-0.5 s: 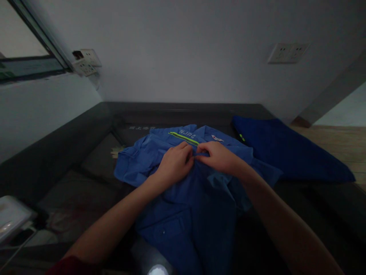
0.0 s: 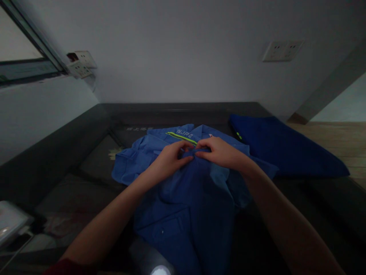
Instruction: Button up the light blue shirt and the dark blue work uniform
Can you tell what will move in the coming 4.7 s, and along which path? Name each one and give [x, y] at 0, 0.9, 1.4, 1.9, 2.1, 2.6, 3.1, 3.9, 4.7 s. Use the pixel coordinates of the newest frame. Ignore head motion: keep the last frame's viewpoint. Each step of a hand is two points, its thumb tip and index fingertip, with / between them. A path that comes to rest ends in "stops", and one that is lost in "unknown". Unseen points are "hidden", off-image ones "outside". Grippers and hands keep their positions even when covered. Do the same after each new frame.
left hand: [191, 158]/[192, 149] [190, 156]/[196, 154] [183, 159]/[187, 154] [183, 153]/[183, 153] [187, 154]/[188, 154] [185, 154]/[186, 147] [187, 152]/[188, 151] [187, 153]/[187, 152] [189, 150]/[187, 153]
right hand: [196, 154]/[195, 155] [197, 155]/[198, 156] [210, 147]/[209, 148] [209, 148]/[206, 143] [195, 157]/[195, 151] [192, 157]/[196, 156] [193, 154]/[197, 156] [193, 153]/[198, 156] [194, 148]/[197, 152]

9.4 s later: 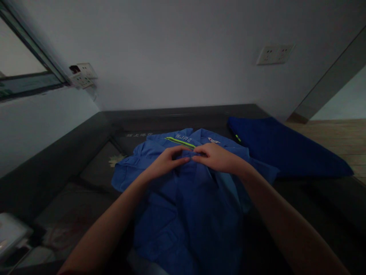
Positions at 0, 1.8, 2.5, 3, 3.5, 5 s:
light blue shirt: [189, 183] [202, 182] [189, 182] [68, 117] [106, 157] [96, 156]
dark blue work uniform: [287, 149] [287, 149] [287, 149] [287, 149] [287, 149] [266, 146]
left hand: [190, 159]/[193, 153] [173, 151]/[170, 141] [150, 153]/[155, 149] outside [140, 146]/[133, 139] [125, 147]/[131, 140]
right hand: [193, 159]/[194, 162] [257, 123]/[249, 124] [235, 150]/[231, 154] [227, 145]/[220, 143] [220, 149]/[214, 147] [241, 130]/[239, 124]

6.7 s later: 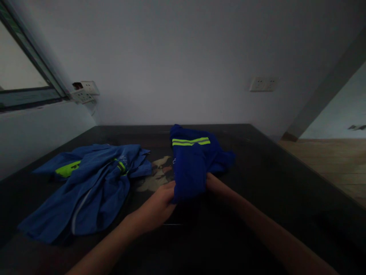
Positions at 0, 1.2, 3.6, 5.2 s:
dark blue work uniform: [196, 159] [200, 185] hidden [199, 213]
left hand: [182, 196]/[189, 205] [194, 204]/[197, 202] unknown
right hand: [194, 179]/[191, 181] [216, 196]/[221, 203] [362, 146]/[341, 169] [246, 170]/[241, 159]

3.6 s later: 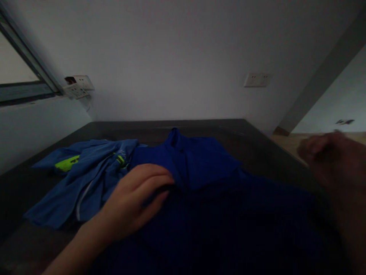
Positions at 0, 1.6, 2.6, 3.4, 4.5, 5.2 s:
dark blue work uniform: hidden [195, 198] [190, 201] [188, 195] [184, 197] [188, 185]
right hand: [328, 132]/[313, 152] [238, 160]/[234, 151] [220, 181]/[217, 168] [239, 254]/[223, 218] [226, 178]/[225, 169] [228, 155]/[226, 152]

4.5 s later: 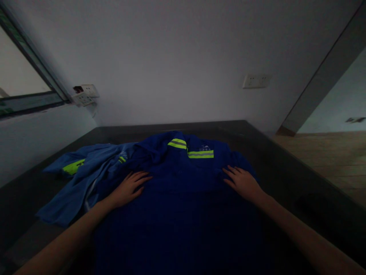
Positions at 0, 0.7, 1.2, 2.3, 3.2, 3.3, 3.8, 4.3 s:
dark blue work uniform: [183, 199] [188, 187] [200, 196] [195, 197] [191, 197] stops
left hand: [141, 188]/[152, 179] [170, 178]/[177, 169] [177, 185]/[186, 178] [168, 181]/[172, 181] [194, 172]/[198, 173] [194, 171]/[197, 171] stops
right hand: [225, 180]/[224, 171] [227, 157]/[226, 154] [259, 168]/[256, 161] [206, 155]/[207, 157] [199, 166]/[199, 165] stops

